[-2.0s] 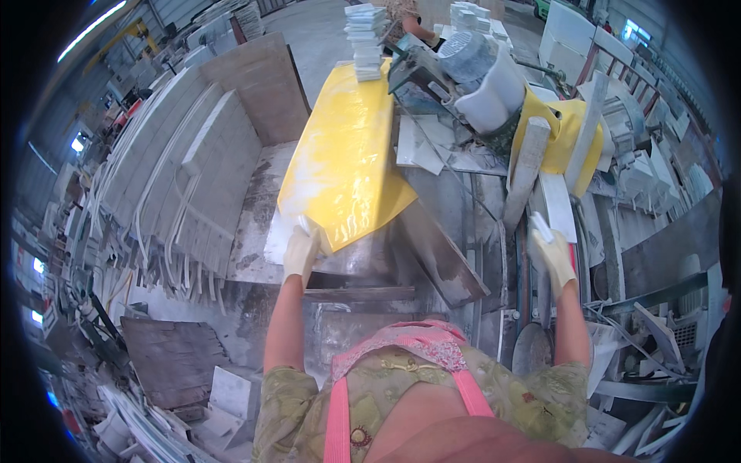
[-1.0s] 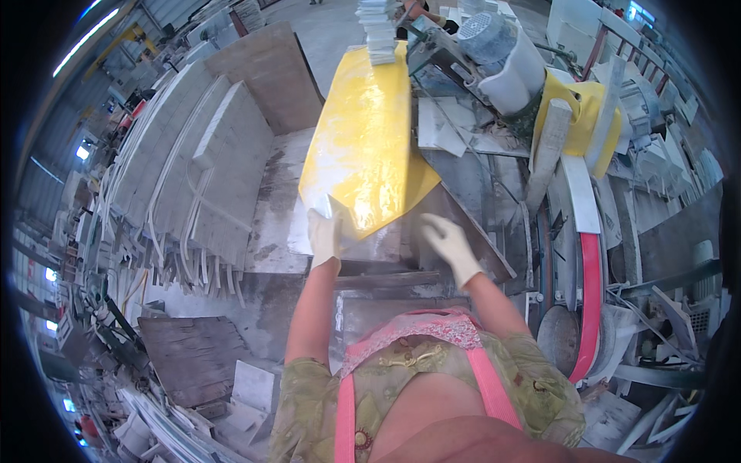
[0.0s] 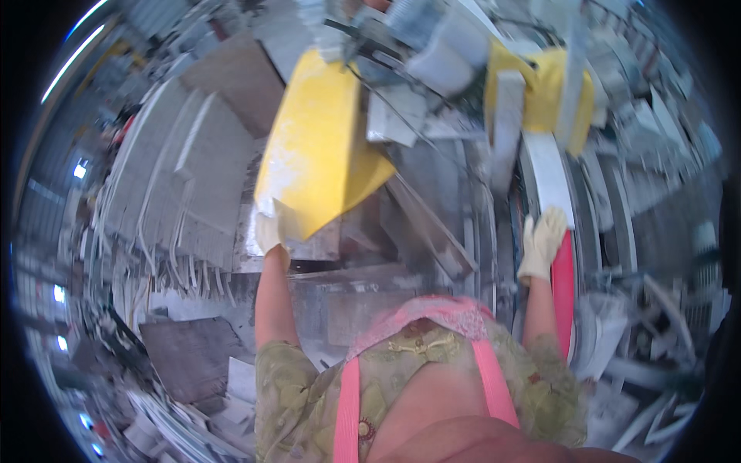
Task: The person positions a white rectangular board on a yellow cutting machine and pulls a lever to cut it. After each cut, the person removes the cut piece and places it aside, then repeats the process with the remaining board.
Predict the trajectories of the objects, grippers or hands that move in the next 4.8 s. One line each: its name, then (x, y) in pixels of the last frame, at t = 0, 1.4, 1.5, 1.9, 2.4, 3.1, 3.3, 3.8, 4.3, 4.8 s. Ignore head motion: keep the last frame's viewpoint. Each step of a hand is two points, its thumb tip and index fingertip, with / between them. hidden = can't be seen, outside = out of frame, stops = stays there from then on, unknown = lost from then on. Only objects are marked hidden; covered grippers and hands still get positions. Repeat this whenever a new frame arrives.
white marble tile: (557, 215) (553, 190) (554, 189) (548, 168) (325, 187) (268, 212) hidden hidden hidden hidden
left hand: (280, 208)/(267, 213) (276, 213)/(265, 213) (277, 212)/(267, 213) (283, 210)/(271, 214) (281, 206)/(281, 215) (280, 215)/(276, 220) (279, 216)/(273, 224) (291, 199)/(280, 207) (287, 200)/(276, 209) (305, 204)/(304, 197)
right hand: (530, 218)/(552, 206) (544, 204)/(546, 169) (545, 204)/(547, 171) (552, 184)/(560, 182) (356, 166)/(357, 172) (305, 247)/(304, 210) (294, 252)/(301, 217) (294, 251)/(299, 213) (296, 258)/(297, 227) (418, 218)/(428, 199)

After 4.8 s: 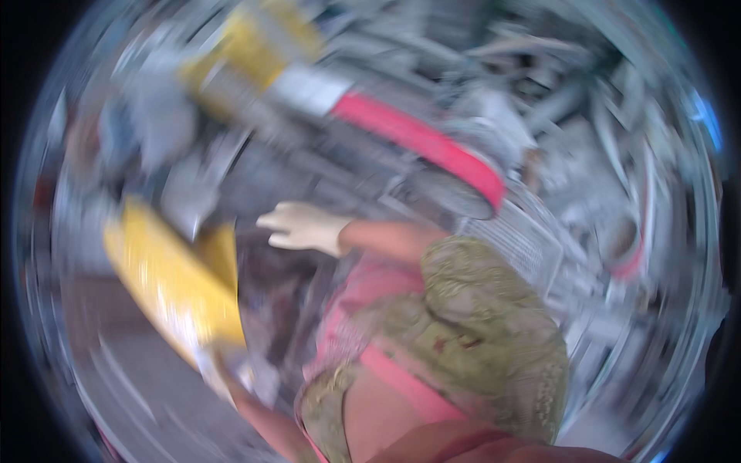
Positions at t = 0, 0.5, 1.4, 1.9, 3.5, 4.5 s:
left hand: (218, 330)/(213, 326) (250, 260)/(241, 257) (248, 257)/(242, 257) (247, 256)/(240, 257) (219, 350)/(211, 368) (217, 351)/(207, 368)
right hand: (274, 241)/(263, 221) (372, 176)/(375, 178) (365, 189)/(378, 188) (361, 191)/(375, 188) (370, 182)/(377, 180) (370, 185)/(376, 182)

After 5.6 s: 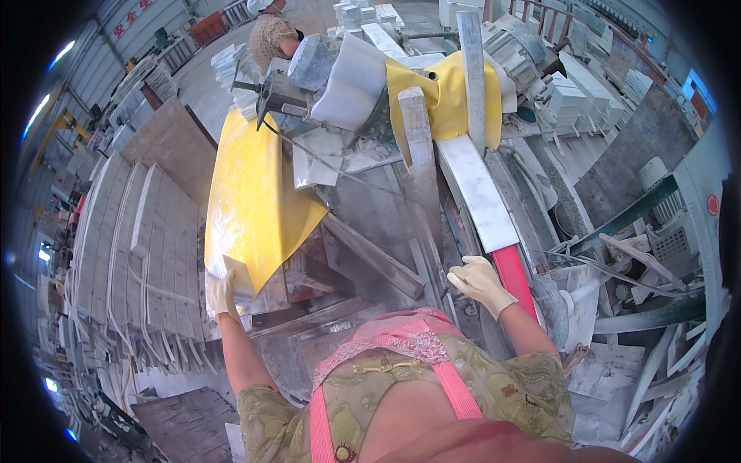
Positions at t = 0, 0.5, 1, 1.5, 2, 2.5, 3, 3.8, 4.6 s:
white marble tile: (496, 230) (496, 230) (496, 230) (496, 230) (496, 230) (496, 230) (496, 230) (496, 230) (506, 255)
right hand: (450, 276)/(457, 279) (450, 276)/(455, 275) (451, 274)/(457, 275) (450, 275)/(459, 278) (450, 275)/(456, 275) (451, 275)/(456, 274) (450, 275)/(453, 268) (497, 279)/(500, 254) (498, 261)/(498, 235)

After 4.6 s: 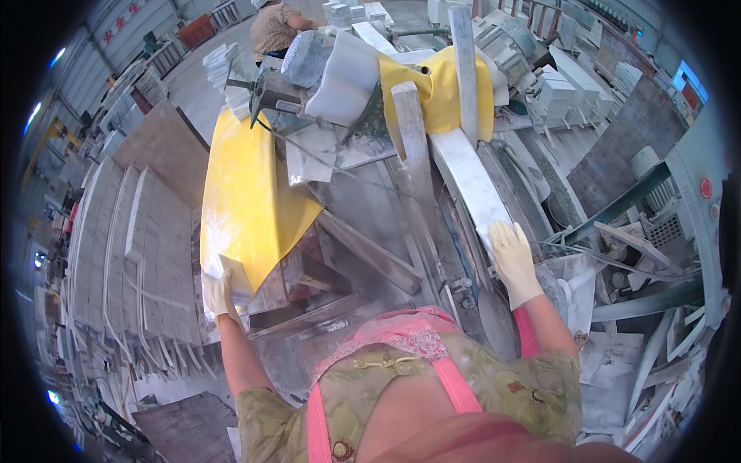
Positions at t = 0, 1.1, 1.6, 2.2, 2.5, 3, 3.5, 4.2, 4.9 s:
white marble tile: (504, 244) (250, 247) (212, 266) hidden hidden hidden hidden hidden hidden
white marble tile: hidden (486, 209) (486, 209) (486, 209) (489, 216) (489, 234) (493, 234) (482, 196) (297, 220)
white marble tile: hidden hidden hidden hidden hidden (480, 191) (480, 191) (480, 194) (315, 225)
left hand: (229, 271)/(208, 273) (237, 266)/(224, 275) (244, 266)/(217, 270) (235, 269)/(208, 265) (237, 269)/(210, 268) (235, 265)/(207, 269) (237, 265)/(214, 269) (233, 270)/(202, 271) (241, 264)/(208, 271)
right hand: (495, 252)/(494, 226) (279, 239)/(282, 235) (252, 285)/(249, 255) (469, 199)/(479, 180) (469, 206)/(480, 186) (486, 243)/(486, 213) (492, 241)/(493, 215) (478, 211)/(474, 179) (314, 213)/(314, 215)

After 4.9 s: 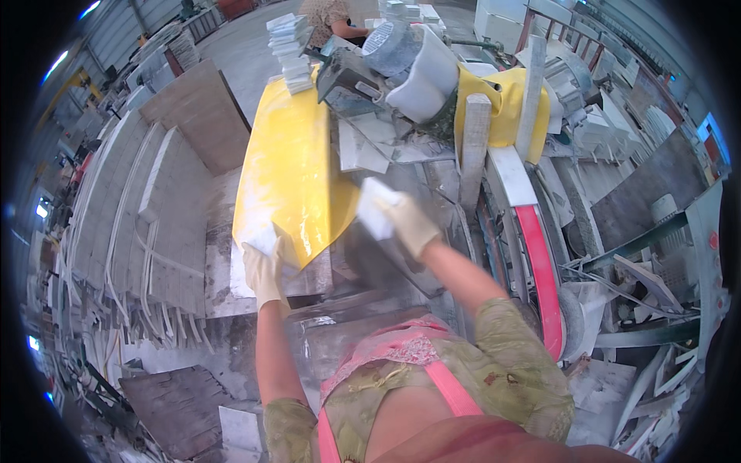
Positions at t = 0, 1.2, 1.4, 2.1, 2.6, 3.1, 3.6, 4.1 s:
stack of white marble tiles: (269, 247) (270, 252) (269, 251) (266, 251) (270, 248) (262, 263) (265, 265) (264, 270)
white marble tile: (377, 206) (267, 239) hidden hidden hidden hidden hidden hidden
left hand: (282, 241)/(241, 243) (283, 243)/(247, 241) (287, 250)/(243, 247) (281, 246)/(241, 250) (285, 246)/(259, 246) (251, 253)/(260, 246) (246, 259)/(258, 256) (247, 267)/(259, 259)
right hand: (379, 201)/(374, 204) (295, 279)/(297, 248) (289, 269)/(288, 263) (336, 271)/(328, 250) (354, 252)/(349, 240) (292, 262)/(288, 251) (281, 258)/(280, 253) (279, 272)/(280, 261)

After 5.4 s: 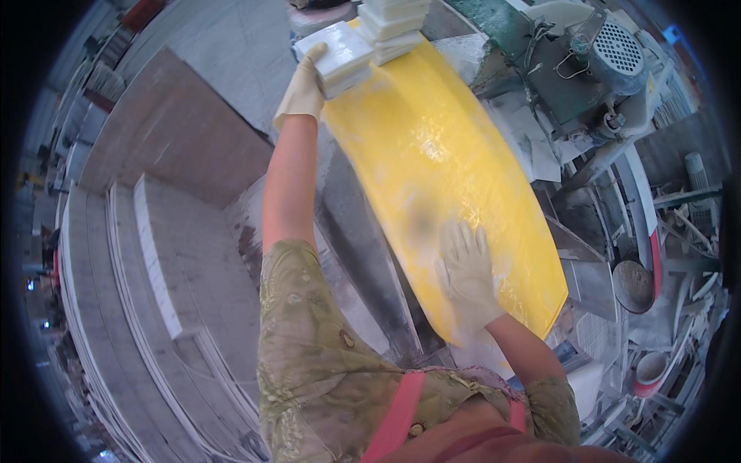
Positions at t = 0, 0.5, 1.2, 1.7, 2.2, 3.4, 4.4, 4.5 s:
left hand: (324, 45)/(330, 45) (311, 36)/(317, 52) (314, 39)/(302, 39) (392, 315)/(405, 313) (377, 375)/(384, 375) (541, 330)/(535, 318) (516, 285)/(503, 279) (517, 285)/(504, 279)
right hand: (441, 261)/(447, 229) (433, 258)/(439, 224) (437, 261)/(437, 230) (442, 254)/(447, 223) (433, 252)/(436, 220) (618, 299)/(625, 290) (644, 241)/(651, 225) (644, 240)/(650, 223)

